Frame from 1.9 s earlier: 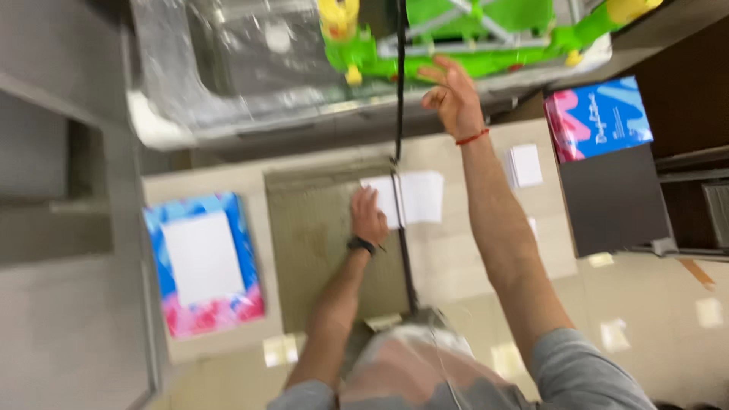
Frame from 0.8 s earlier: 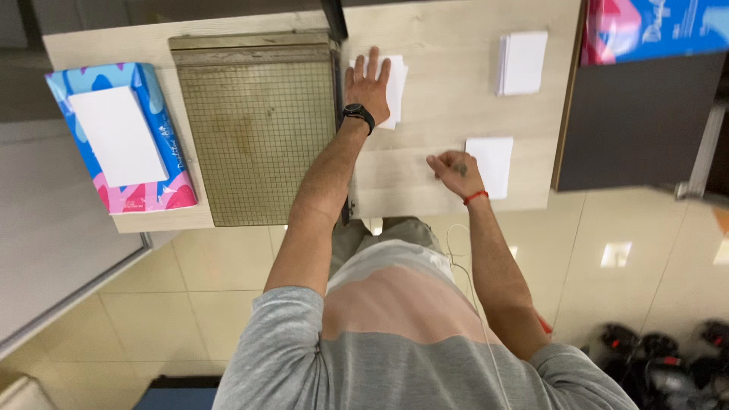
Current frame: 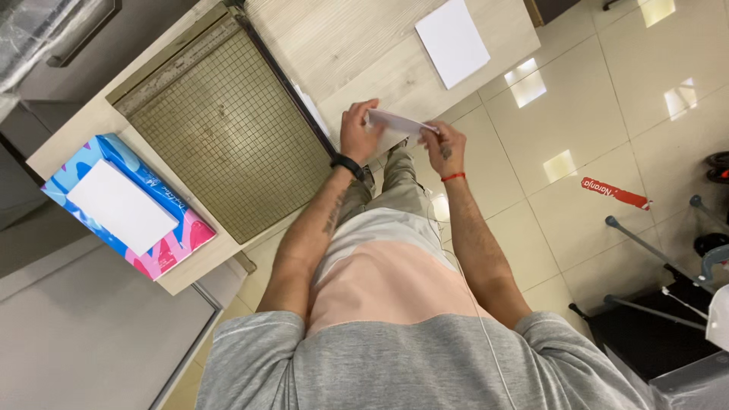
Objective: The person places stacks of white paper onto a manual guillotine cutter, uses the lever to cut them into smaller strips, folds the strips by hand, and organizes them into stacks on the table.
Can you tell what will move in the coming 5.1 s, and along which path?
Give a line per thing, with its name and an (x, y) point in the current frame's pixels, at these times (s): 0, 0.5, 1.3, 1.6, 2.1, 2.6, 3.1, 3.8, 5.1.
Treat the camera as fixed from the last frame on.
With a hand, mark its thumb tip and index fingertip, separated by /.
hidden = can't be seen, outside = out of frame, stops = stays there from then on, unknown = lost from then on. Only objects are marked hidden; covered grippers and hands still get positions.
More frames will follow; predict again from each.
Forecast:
small bunch of white paper sheets: (399, 123) (403, 109) (428, 112) (456, 77) (466, 53) (467, 52) (469, 38) stops
left hand: (386, 121)/(378, 98) (384, 106)/(386, 95) (414, 100)/(411, 94) (439, 82)/(433, 89) (456, 63)/(452, 70) (454, 61)/(450, 69) (478, 110)/(469, 111) (435, 151)/(430, 148) (205, 242)/(199, 229)
right hand: (421, 127)/(420, 123) (419, 110)/(419, 100) (436, 97)/(440, 92) (470, 68)/(471, 67) (475, 47)/(483, 45) (475, 47)/(490, 44) (459, 71)/(437, 87) (371, 141)/(352, 140) (223, 236)/(229, 230)

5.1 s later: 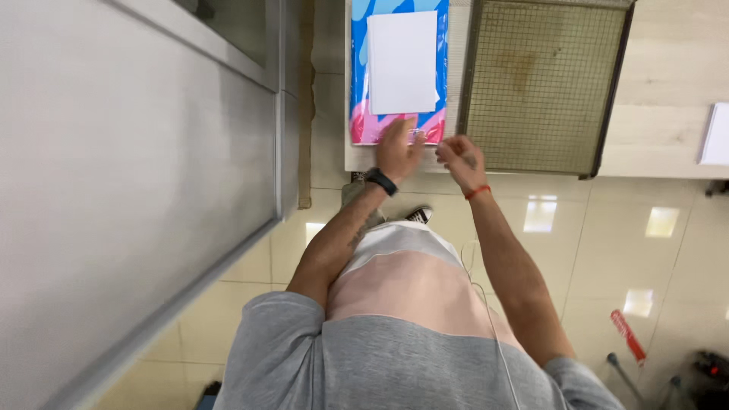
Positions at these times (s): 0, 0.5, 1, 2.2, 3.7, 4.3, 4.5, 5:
left hand: (430, 134)/(424, 120) (384, 123)/(387, 102) (381, 115)/(388, 101) (398, 94)/(397, 108) (390, 104)/(395, 107) (378, 102)/(386, 87) (381, 108)/(384, 90) (385, 109)/(381, 86)
right hand: (436, 141)/(442, 140) (389, 115)/(415, 83) (394, 109)/(412, 87) (400, 106)/(409, 107) (409, 102)/(412, 95) (399, 96)/(412, 86) (393, 106)/(410, 86) (390, 111)/(411, 85)

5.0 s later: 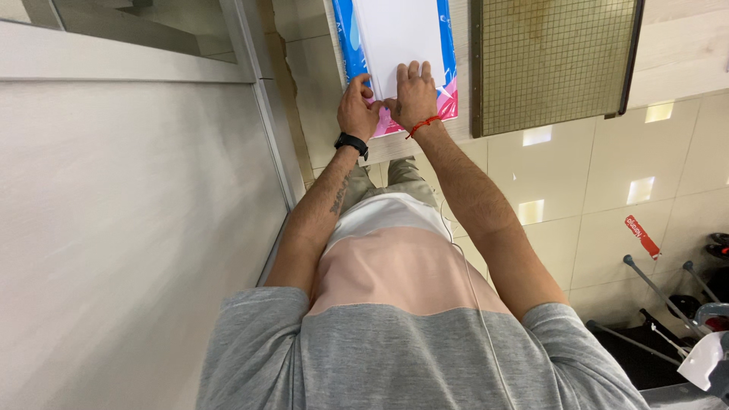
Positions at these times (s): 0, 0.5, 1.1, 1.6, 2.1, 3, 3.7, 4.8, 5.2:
bunch of white paper sheets: (401, 41) (404, 44) (402, 43) (396, 32) (451, 48) (496, 102) (517, 87) outside outside
left hand: (379, 102)/(370, 77) (382, 102)/(373, 80) (382, 103)/(370, 88) (376, 103)/(381, 93) (393, 63)/(378, 20) (459, 85)/(467, 83) (485, 83)/(479, 62) outside outside
right hand: (384, 102)/(403, 68) (386, 101)/(404, 69) (385, 99)/(403, 70) (392, 87)/(395, 75) (492, 70)/(485, 65) (523, 117)/(530, 111) (578, 113)/(573, 104) outside outside

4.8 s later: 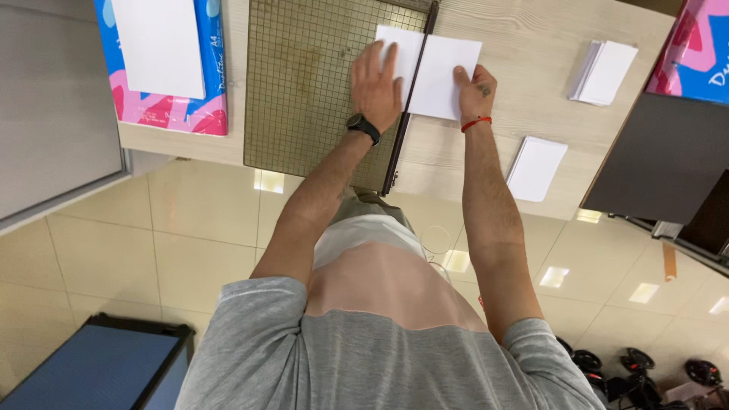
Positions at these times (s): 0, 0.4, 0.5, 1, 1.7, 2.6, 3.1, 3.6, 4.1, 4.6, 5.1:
black guillotine cutter lever: hidden outside outside outside outside outside outside outside outside outside (373, 126)
bunch of white paper sheets: (426, 73) (433, 65) (434, 64) (431, 67) (427, 72) (430, 70) (424, 72) (405, 43) (405, 42) (403, 53) (406, 61)
left hand: (402, 76)/(393, 42) (434, 76)/(411, 38) (436, 74)/(412, 37) (436, 75)/(411, 37) (401, 65)/(409, 44) (422, 74)/(420, 36) (420, 68)/(422, 41) (400, 40)/outside (394, 36)/outside (388, 51)/(393, 14) (388, 66)/(394, 30)
right hand: (457, 65)/(461, 76) (464, 54)/(470, 68) (466, 53)/(468, 65) (463, 54)/(463, 60) (458, 60)/(462, 71) (460, 60)/(465, 67) (476, 82)/(483, 72) outside unknown

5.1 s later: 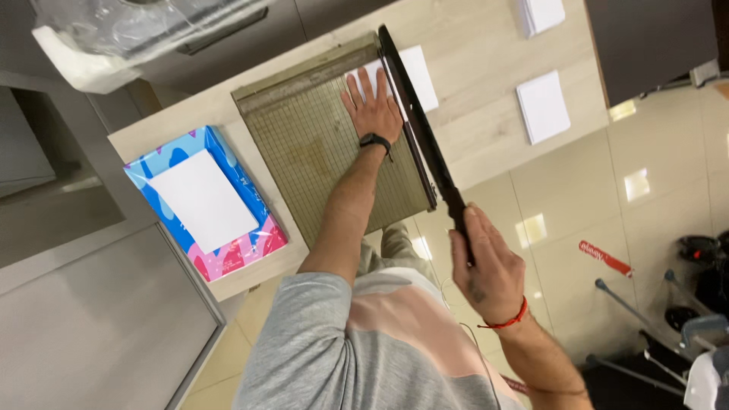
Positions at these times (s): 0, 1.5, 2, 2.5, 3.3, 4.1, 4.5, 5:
black guillotine cutter lever: (424, 137) (421, 131) (433, 113) outside outside (346, 14) stops
bunch of white paper sheets: (395, 85) (432, 65) (432, 65) (432, 65) (432, 65) (407, 64) (416, 68) (472, 156)
left hand: (391, 95)/(380, 68) (391, 92)/(381, 63) (393, 94)/(381, 65) (398, 84)/(386, 55) (387, 78)/(367, 67) (414, 82)/(403, 48) (422, 82)/(422, 48) (468, 162)/(476, 128)
right hand: (455, 231)/(464, 210) (450, 230)/(456, 216) (462, 180)/(489, 164) outside outside (426, 69)/(436, 68) (480, 136)/(493, 149) (482, 168)/(481, 167)

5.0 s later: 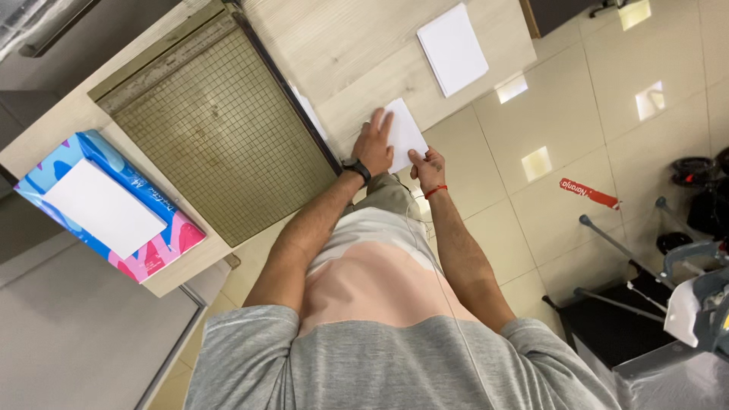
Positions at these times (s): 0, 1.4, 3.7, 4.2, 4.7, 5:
bunch of white paper sheets: (400, 134) (443, 101) (458, 49) stops
left hand: (390, 144)/(391, 107) (430, 91)/(414, 79) (328, 279)/(336, 286) (318, 297)/(326, 299) (216, 281)/(224, 278) (157, 261)/(146, 254)
right hand: (409, 148)/(410, 145) (461, 91)/(461, 89) unknown

